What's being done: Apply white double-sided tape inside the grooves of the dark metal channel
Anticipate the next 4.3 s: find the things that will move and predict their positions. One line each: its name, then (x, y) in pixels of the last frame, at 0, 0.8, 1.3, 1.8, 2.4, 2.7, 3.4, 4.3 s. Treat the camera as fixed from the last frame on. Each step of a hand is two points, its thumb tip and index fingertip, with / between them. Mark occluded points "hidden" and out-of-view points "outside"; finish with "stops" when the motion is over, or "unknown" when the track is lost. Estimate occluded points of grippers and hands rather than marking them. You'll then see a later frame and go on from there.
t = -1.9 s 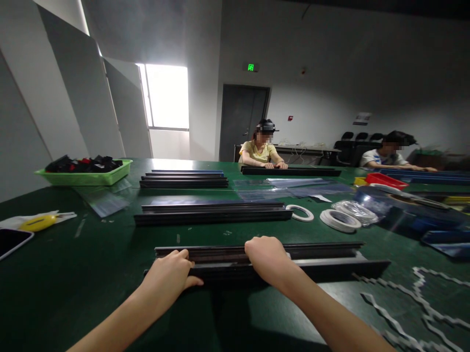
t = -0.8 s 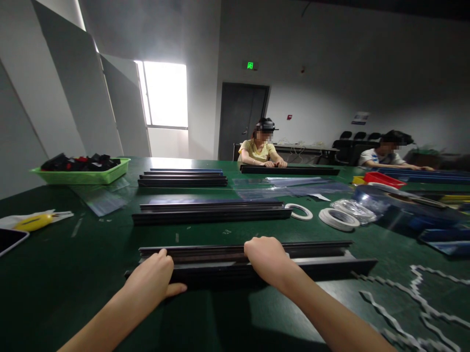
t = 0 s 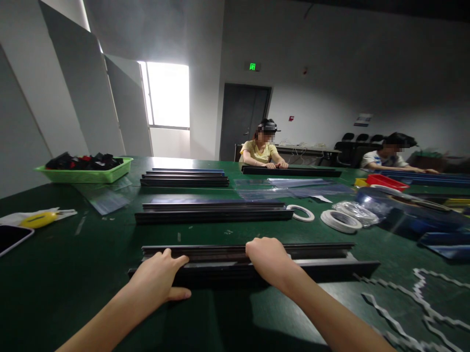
left hand: (187, 288)/(188, 259) (188, 286)/(178, 267) (187, 288)/(187, 260) (188, 287)/(185, 261) (188, 289)/(175, 271) (188, 288)/(177, 270) (191, 281)/(176, 269) (198, 277)/(191, 273)

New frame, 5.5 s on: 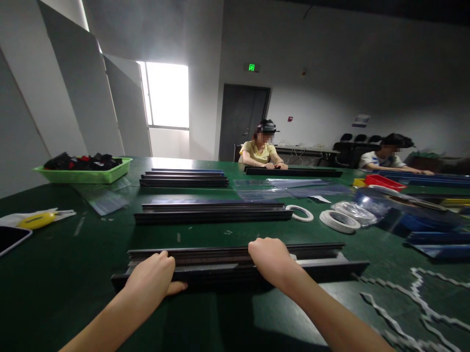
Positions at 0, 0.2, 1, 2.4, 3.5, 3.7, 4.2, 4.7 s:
left hand: (183, 281)/(173, 274) (182, 286)/(173, 272) (184, 288)/(176, 269) (187, 293)/(178, 272) (189, 290)/(183, 269) (188, 290)/(185, 267) (188, 290)/(180, 270) (189, 291)/(179, 271)

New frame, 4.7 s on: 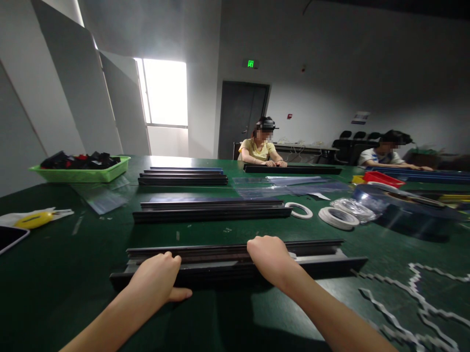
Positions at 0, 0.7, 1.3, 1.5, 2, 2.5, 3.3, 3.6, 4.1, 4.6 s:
left hand: (188, 289)/(178, 269) (188, 289)/(176, 271) (188, 289)/(179, 270) (188, 289)/(181, 268) (189, 289)/(180, 269) (192, 286)/(175, 274) (197, 280)/(191, 271) (197, 279)/(193, 276) (197, 279)/(192, 280) (188, 280)/(184, 280)

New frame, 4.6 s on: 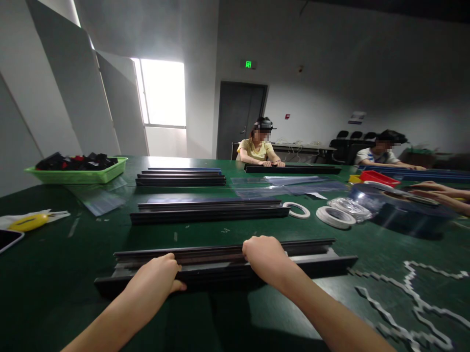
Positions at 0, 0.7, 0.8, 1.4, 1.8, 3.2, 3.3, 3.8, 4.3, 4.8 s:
left hand: (185, 281)/(181, 281) (174, 285)/(170, 274) (175, 285)/(170, 273) (175, 290)/(168, 276) (175, 293)/(174, 271) (175, 296)/(177, 266) (175, 296)/(175, 269) (176, 296)/(171, 273) (177, 297)/(180, 263) (177, 297)/(175, 269)

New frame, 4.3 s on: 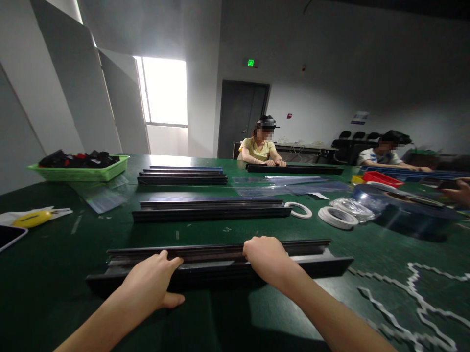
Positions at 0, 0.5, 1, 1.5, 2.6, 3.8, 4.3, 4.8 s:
dark metal channel: (222, 265) (222, 265) (223, 265) (222, 265) (210, 267) stops
left hand: (179, 295)/(182, 261) (179, 295)/(177, 267) (187, 280)/(178, 273) (197, 279)/(191, 276) (180, 282)/(178, 277) (184, 290)/(169, 279) (181, 298)/(181, 267) (183, 292)/(175, 271)

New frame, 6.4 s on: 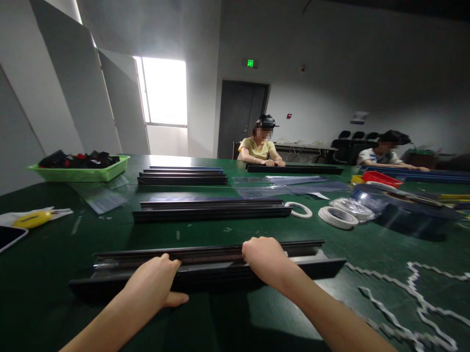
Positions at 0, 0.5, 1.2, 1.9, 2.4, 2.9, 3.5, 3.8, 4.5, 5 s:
dark metal channel: (211, 267) (211, 267) (210, 267) (202, 269) stops
left hand: (183, 294)/(177, 272) (191, 289)/(180, 277) (196, 280)/(189, 282) (182, 282)/(176, 279) (184, 291)/(175, 271) (181, 297)/(185, 262) (183, 292)/(173, 274) (185, 292)/(175, 276) (184, 294)/(179, 269) (185, 291)/(175, 275)

